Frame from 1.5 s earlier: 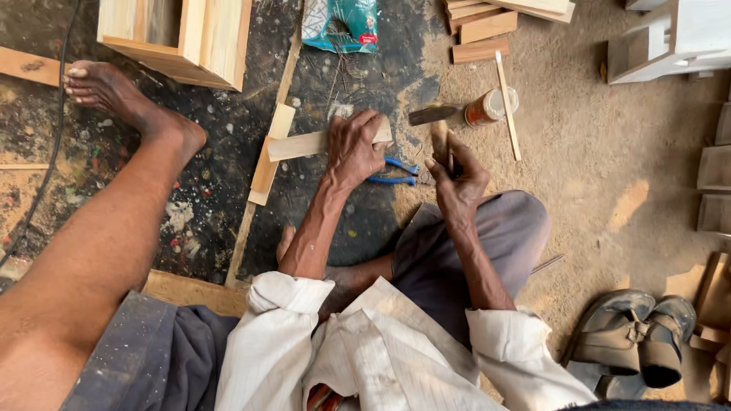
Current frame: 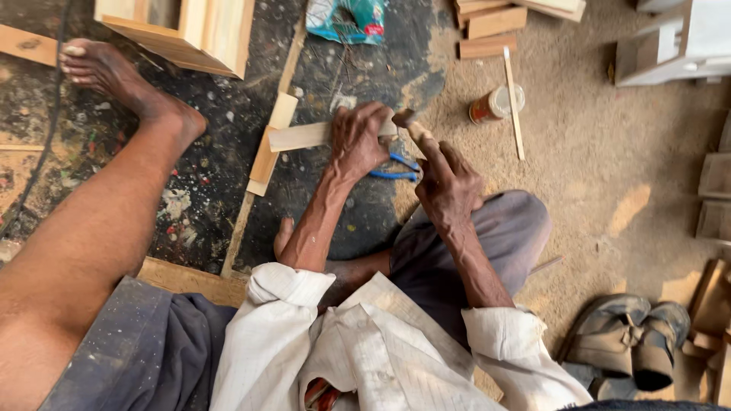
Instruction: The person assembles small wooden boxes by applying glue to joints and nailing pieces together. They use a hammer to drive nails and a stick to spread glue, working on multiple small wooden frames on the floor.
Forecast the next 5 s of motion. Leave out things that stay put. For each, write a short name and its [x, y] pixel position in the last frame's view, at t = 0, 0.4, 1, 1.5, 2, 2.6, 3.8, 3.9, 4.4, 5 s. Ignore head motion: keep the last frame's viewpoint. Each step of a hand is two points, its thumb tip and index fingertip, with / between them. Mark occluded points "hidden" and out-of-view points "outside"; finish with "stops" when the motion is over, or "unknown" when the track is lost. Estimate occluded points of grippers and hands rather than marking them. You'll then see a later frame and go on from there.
hammer with wooden handle: [423, 138] [446, 135] [453, 132] [452, 151] [455, 151] [455, 157] [455, 157] [455, 157] [455, 157] [444, 140]
long pale wooden slat: [327, 134] [326, 136] [325, 138] [328, 139] [331, 137] [319, 133] [391, 207] [391, 201] [323, 129] [327, 146]
short tan wooden slat: hidden hidden hidden hidden hidden [393, 131] [453, 242] [452, 239] [402, 101] [378, 102]
left hand: [391, 137]/[387, 119] [383, 139]/[384, 117] [383, 138]/[382, 113] [389, 140]/[386, 110] [390, 140]/[390, 112] [377, 143]/[383, 115] [433, 259]/[444, 210] [432, 252]/[445, 208] [381, 149]/[381, 126] [370, 132]/[376, 127]
right hand: [423, 164]/[422, 138] [438, 153]/[446, 124] [443, 139]/[453, 114] [459, 153]/[461, 136] [456, 159]/[464, 142] [379, 156]/[398, 117] [454, 241]/[469, 221] [453, 240]/[470, 216] [422, 166]/[451, 124] [439, 167]/[460, 145]

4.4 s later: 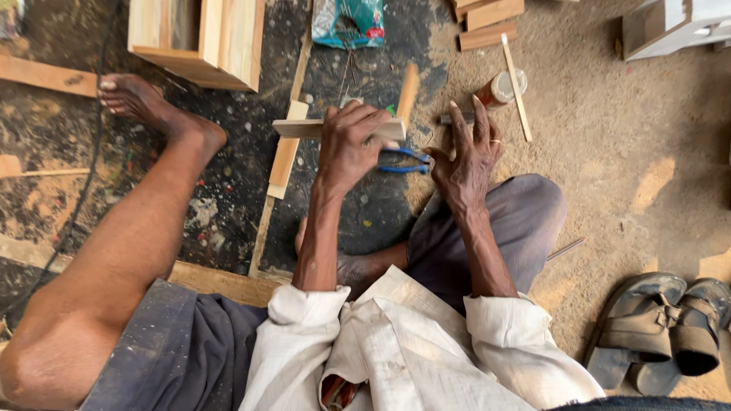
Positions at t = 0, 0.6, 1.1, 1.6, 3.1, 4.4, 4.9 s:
hammer with wooden handle: [455, 132] [451, 129] [406, 135] [413, 135] [444, 125] stops
long pale wooden slat: [333, 129] [340, 146] [344, 151] [345, 151] [350, 145] [356, 151] [279, 125]
short tan wooden slat: [407, 95] [386, 100] [390, 99] [390, 100] [409, 148] [412, 157] [327, 177]
left hand: [390, 143]/[389, 121] [380, 129]/[385, 124] [384, 133]/[388, 130] [383, 141]/[386, 135] [391, 166]/[398, 134] [385, 171]/[392, 132] [281, 111]/[284, 102]
right hand: [432, 156]/[456, 112] [451, 157]/[470, 134] [431, 165]/[424, 136] [435, 166]/[425, 140] [397, 161]/[408, 131] [399, 173]/[411, 141] [332, 183]/[329, 165]

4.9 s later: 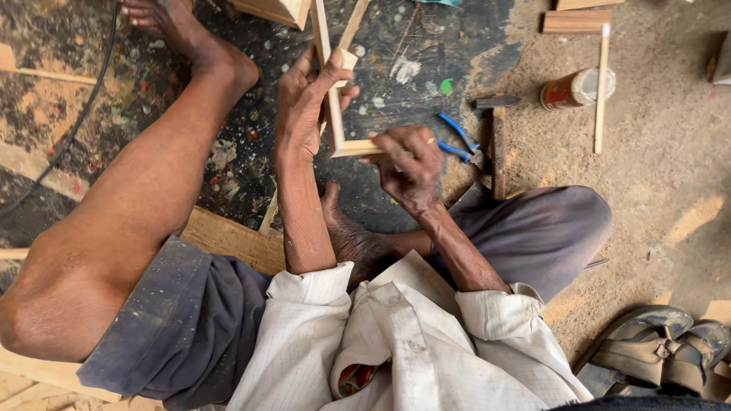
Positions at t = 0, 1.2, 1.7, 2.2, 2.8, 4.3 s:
long pale wooden slat: [328, 78] [400, 106] [392, 96] [397, 92] [387, 91] [390, 91]
short tan wooden slat: [368, 147] [467, 112] [452, 102] [458, 98] [458, 97] [467, 97]
left hand: [336, 63]/[336, 52] [393, 126]/[418, 88] [385, 119]/[406, 79] [385, 114]/[411, 74] [447, 111]/[453, 73] [461, 110]/[465, 80]
right hand: [370, 155]/[375, 135] [451, 118]/[451, 92] [444, 112]/[446, 87] [450, 109]/[454, 82] [458, 111]/[454, 81] [577, 110]/[574, 91]

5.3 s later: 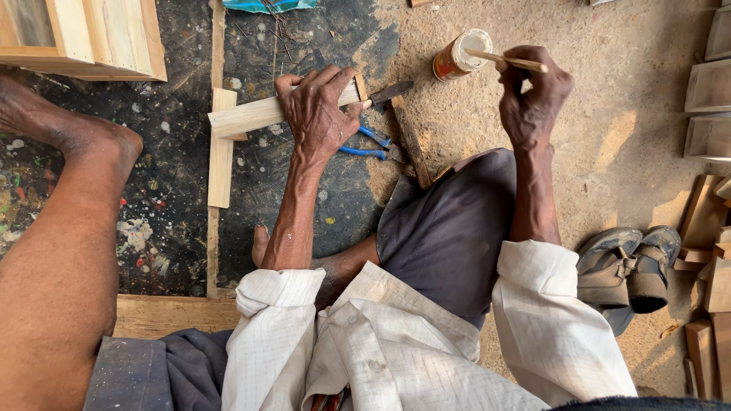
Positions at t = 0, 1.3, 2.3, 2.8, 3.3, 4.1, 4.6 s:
thin wooden glue stick: [506, 60] [485, 92] [422, 87] [427, 101] [424, 106] [422, 97] [425, 99]
right hand: [502, 52]/[509, 56] [519, 94]/[514, 94] [454, 85]/[452, 86] [454, 107]/[455, 102] [456, 118]/[452, 107] [454, 107]/[447, 98] [457, 111]/[450, 102]

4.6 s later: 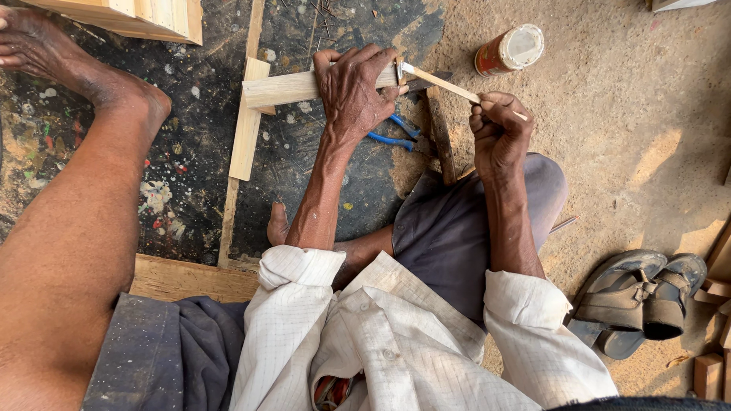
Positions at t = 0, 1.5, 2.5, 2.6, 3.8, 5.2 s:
short tan wooden slat: [401, 71] [401, 70] [401, 70] [400, 70] [394, 70] [386, 65]
thin wooden glue stick: [465, 92] [446, 99] [451, 105] [451, 106] [545, 37] [556, 59]
right hand: [493, 110]/[487, 99] [467, 115]/[469, 100] [473, 115]/[466, 107] [475, 117]/[469, 108] [535, 81]/[551, 65] [387, 88]/[387, 47]

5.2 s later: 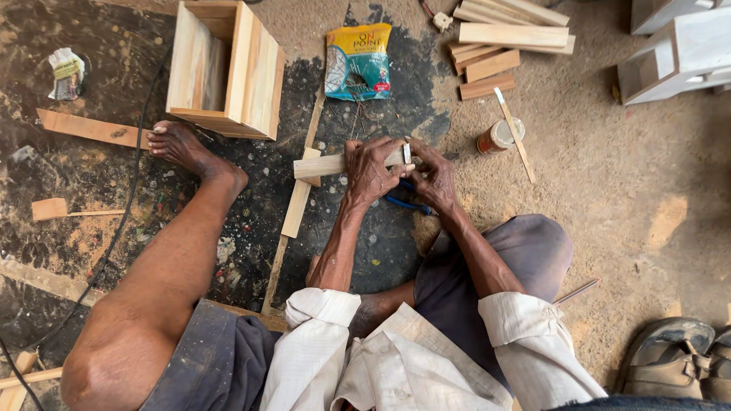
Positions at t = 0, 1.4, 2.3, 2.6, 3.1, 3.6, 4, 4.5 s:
short tan wooden slat: [408, 154] [405, 165] stops
left hand: [408, 170]/[402, 141] [402, 178]/[400, 152] [401, 179]/[399, 152] stops
right hand: [409, 171]/[408, 141] [405, 176]/[401, 154] stops

